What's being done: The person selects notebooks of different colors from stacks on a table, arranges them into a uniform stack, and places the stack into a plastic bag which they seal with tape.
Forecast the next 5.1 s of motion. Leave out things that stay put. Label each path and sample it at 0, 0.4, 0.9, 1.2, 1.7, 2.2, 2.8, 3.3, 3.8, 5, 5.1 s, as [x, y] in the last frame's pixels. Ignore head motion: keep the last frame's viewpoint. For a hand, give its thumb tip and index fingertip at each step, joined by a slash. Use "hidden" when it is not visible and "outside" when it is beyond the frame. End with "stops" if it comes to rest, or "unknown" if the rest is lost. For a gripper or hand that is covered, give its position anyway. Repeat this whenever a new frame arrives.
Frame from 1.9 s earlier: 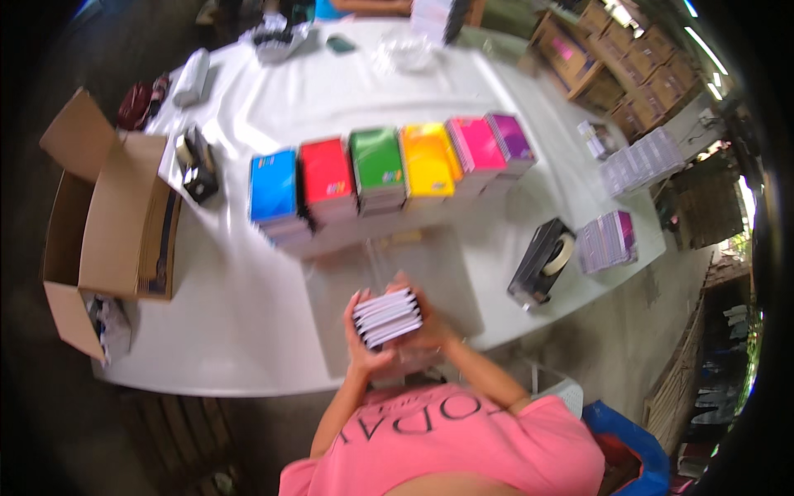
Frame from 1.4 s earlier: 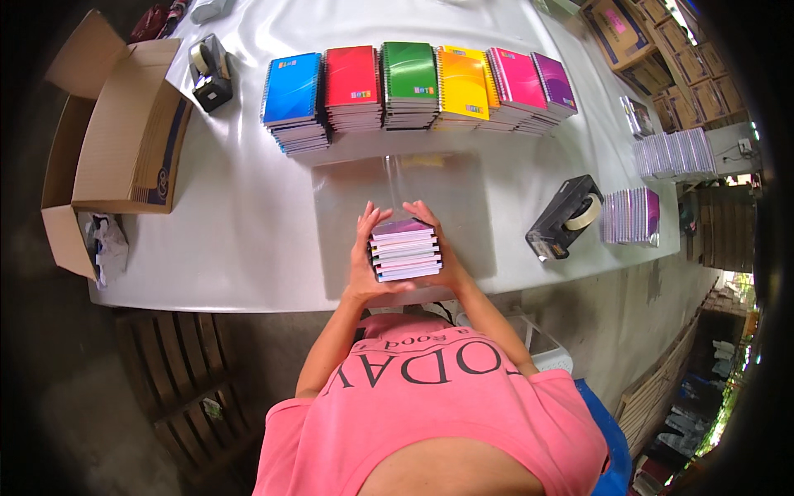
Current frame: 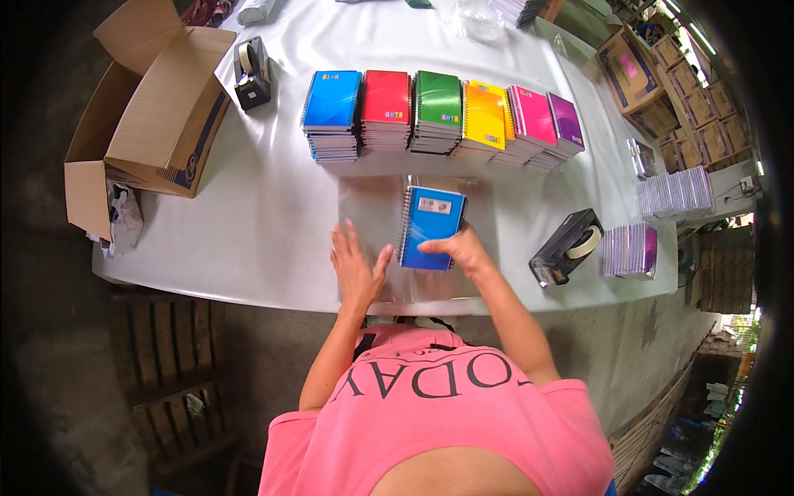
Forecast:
clear plastic wrapping sheet: [416, 242] [413, 240] [400, 236] [401, 237] [404, 236] [407, 237] [430, 238] [430, 237] [431, 238] [457, 243] [454, 246]
left hand: [394, 259]/[356, 226] [385, 259]/[365, 232] [360, 231]/[356, 230] [358, 231]/[353, 237] [367, 239]/[349, 202] [380, 266]/[400, 226] [417, 254]/[416, 196] [433, 260]/[410, 188] [419, 188]/[416, 181] [426, 265]/[436, 225] [424, 265]/[435, 226]
right hand: [420, 249]/[427, 219] [420, 245]/[422, 228] [419, 245]/[420, 228] [419, 245]/[420, 229] [418, 244]/[418, 225] [418, 245]/[418, 226] [420, 241]/[422, 230] [422, 230]/[452, 205] [421, 240]/[452, 210] [488, 256]/[496, 254] [492, 258]/[501, 256]

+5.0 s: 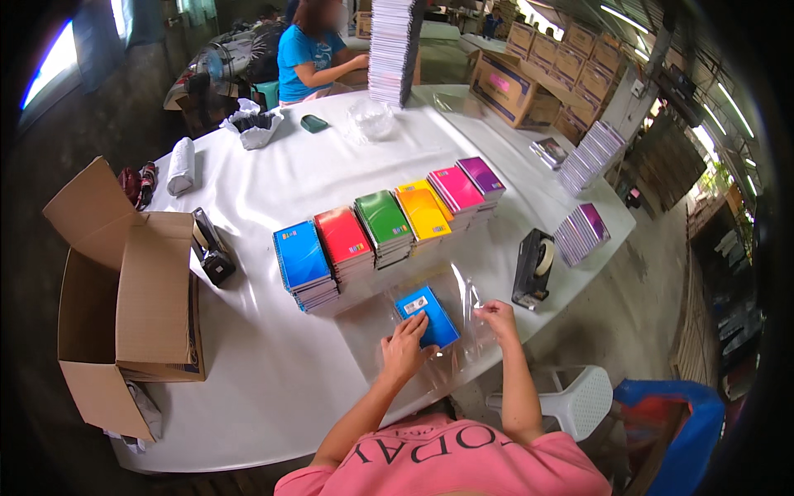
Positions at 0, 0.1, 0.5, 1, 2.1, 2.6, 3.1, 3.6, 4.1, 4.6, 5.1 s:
stack of assorted spiral notebooks: [428, 317] [427, 319] [427, 320] [422, 315] [426, 321] [426, 323] [426, 323] [428, 323] [427, 324] [428, 324] [409, 329]
clear plastic wrapping sheet: [447, 320] [445, 323] [446, 318] [429, 322] [430, 330] [430, 330] [429, 329] [432, 328] [430, 329] [431, 331] [410, 332]
left hand: [435, 350]/[426, 316] [434, 352]/[425, 318] [431, 352]/[423, 319] [436, 344]/[449, 315] [434, 356]/[435, 317] [444, 357]/[421, 311] [424, 336]/[413, 312] [426, 335]/[415, 305] [425, 337]/[413, 305] [427, 335]/[412, 302] [424, 359]/[364, 320]
right hand: [475, 315]/[480, 309] [480, 315]/[485, 308] [480, 319]/[482, 315] [457, 328]/[456, 324] [440, 323]/[418, 313] [432, 331]/[422, 320] [437, 322]/[423, 281] [545, 279]/[540, 287] [514, 309]/[515, 299] [419, 324]/[429, 270] [421, 344]/[435, 297]

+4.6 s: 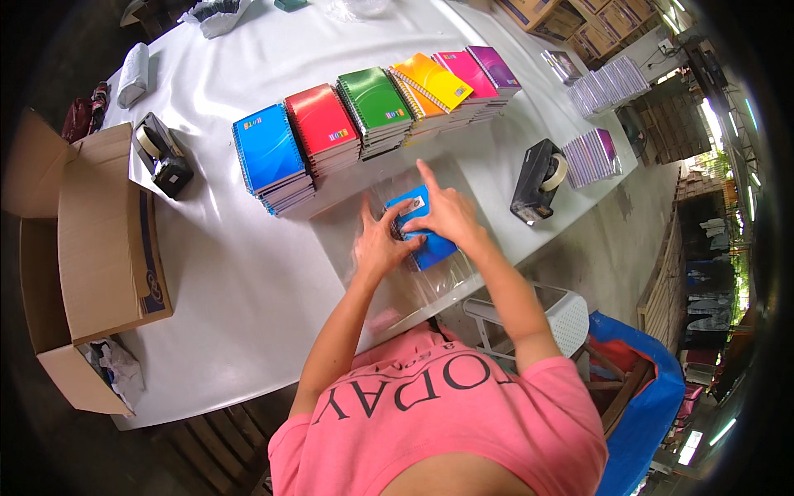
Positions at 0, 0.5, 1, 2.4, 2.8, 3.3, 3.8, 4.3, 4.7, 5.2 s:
stack of assorted spiral notebooks: [421, 228] [402, 237] [398, 237] [400, 233] [399, 233] [400, 230] [391, 238] [400, 228] [394, 225] [387, 237]
clear plastic wrapping sheet: [424, 237] [402, 241] [398, 247] [400, 245] [399, 244] [399, 242] [394, 247] [401, 234] [395, 231] [389, 240]
left hand: [419, 242]/[403, 201] [421, 277]/[347, 224] [405, 279]/[351, 231] [360, 291]/[405, 238] [359, 287]/[406, 236] [352, 287]/[408, 245] [345, 286]/[410, 250] [399, 255]/[413, 243] [400, 242]/[359, 186] [374, 215]/[377, 207]
right hand: [411, 228]/[425, 165] [416, 256]/[433, 198] [401, 268]/[436, 202] [542, 194]/[538, 200] [545, 218]/[547, 218] [534, 223]/[528, 219] [395, 238]/[409, 228] [439, 258]/[436, 236] [405, 235]/[403, 209] [393, 225]/[386, 211]

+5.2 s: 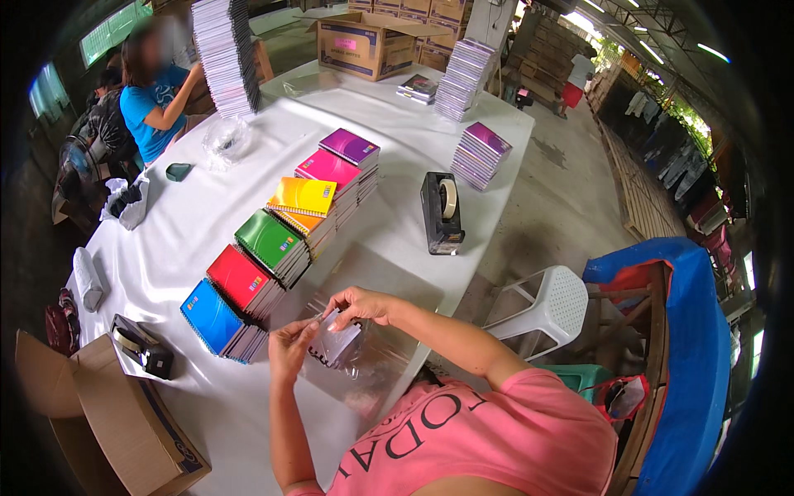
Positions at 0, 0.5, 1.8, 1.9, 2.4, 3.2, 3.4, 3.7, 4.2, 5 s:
stack of assorted spiral notebooks: [336, 340] [337, 342] [340, 336] [341, 335] [341, 335] [340, 334] [348, 336] [352, 330] [337, 353] [329, 356]
clear plastic wrapping sheet: [339, 341] [337, 344] [342, 339] [343, 338] [343, 338] [341, 336] [349, 338] [352, 330] [340, 351] [334, 360]
left hand: [316, 329]/[316, 320] [316, 321]/[313, 312] [339, 358]/[336, 339] [340, 357]/[336, 338] [340, 359]/[336, 339] [344, 359]/[340, 336] [349, 362]/[339, 334] [365, 339]/[331, 299] [358, 374]/[303, 349] [350, 401]/[321, 376]
right hand: [334, 329]/[325, 320] [332, 327]/[328, 321] [454, 217]/[457, 229] [453, 214]/[450, 227] [459, 253]/[456, 249] [351, 340]/[355, 355] [358, 348]/[365, 361] [364, 383]/[359, 371] [364, 362]/[336, 318] [375, 368]/[342, 350]

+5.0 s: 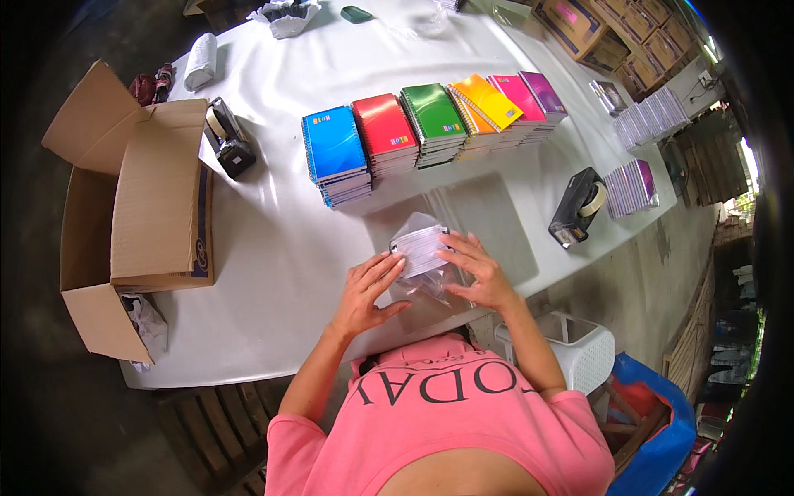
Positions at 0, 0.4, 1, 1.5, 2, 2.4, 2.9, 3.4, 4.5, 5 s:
stack of assorted spiral notebooks: [421, 250] [426, 251] [434, 252] [423, 247] [427, 251] [419, 246] [430, 235] [425, 245] [425, 256] [418, 257]
clear plastic wrapping sheet: [422, 257] [427, 259] [434, 256] [423, 252] [429, 256] [421, 251] [430, 233] [425, 240] [424, 252] [418, 257]
left hand: [403, 304]/[404, 263] [388, 288]/[425, 254] [398, 300]/[445, 263] [389, 288]/[441, 258] [380, 306]/[441, 264] [385, 302]/[433, 255] [428, 263]/[429, 244] [421, 272]/[415, 248] [410, 239]/[410, 235] [420, 260]/[416, 216]
right hand: [448, 290]/[439, 254] [464, 266]/[447, 232] [589, 228]/[599, 224] [576, 231]/[568, 229] [452, 246]/[431, 168] [462, 259]/[438, 211] [451, 263]/[462, 204] [424, 289]/[445, 213] [421, 240]/[420, 229] [425, 245]/[425, 238]

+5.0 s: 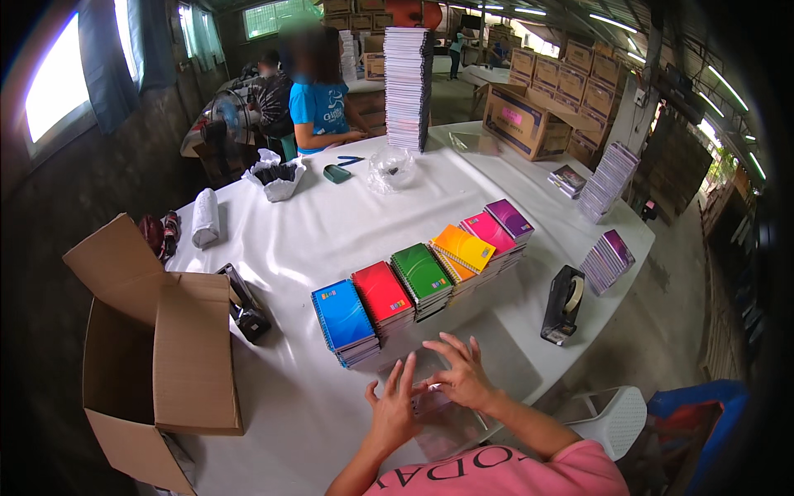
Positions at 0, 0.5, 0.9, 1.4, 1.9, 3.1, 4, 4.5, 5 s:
stack of assorted spiral notebooks: [429, 398] [435, 396] [435, 394] [434, 394] [432, 388] [479, 378] [615, 243] stops
clear plastic wrapping sheet: [429, 398] [435, 396] [435, 394] [434, 394] [432, 390] [479, 378] [615, 243] stops
left hand: [432, 399]/[421, 366] [428, 414]/[434, 400] [430, 411]/[433, 399] [426, 414]/[434, 398] [426, 414]/[422, 389] [513, 411]/[560, 394] [535, 369]/[517, 334] [418, 422]/[381, 405] [341, 401]/[317, 373]
right hand: [433, 386]/[432, 381] [564, 328]/[574, 317] [571, 308]/[563, 315] [569, 348]/[573, 352] [446, 390]/[433, 401] [520, 384]/[499, 380] [631, 240]/[628, 234] [425, 345]/[401, 300] [352, 312]/[337, 296]

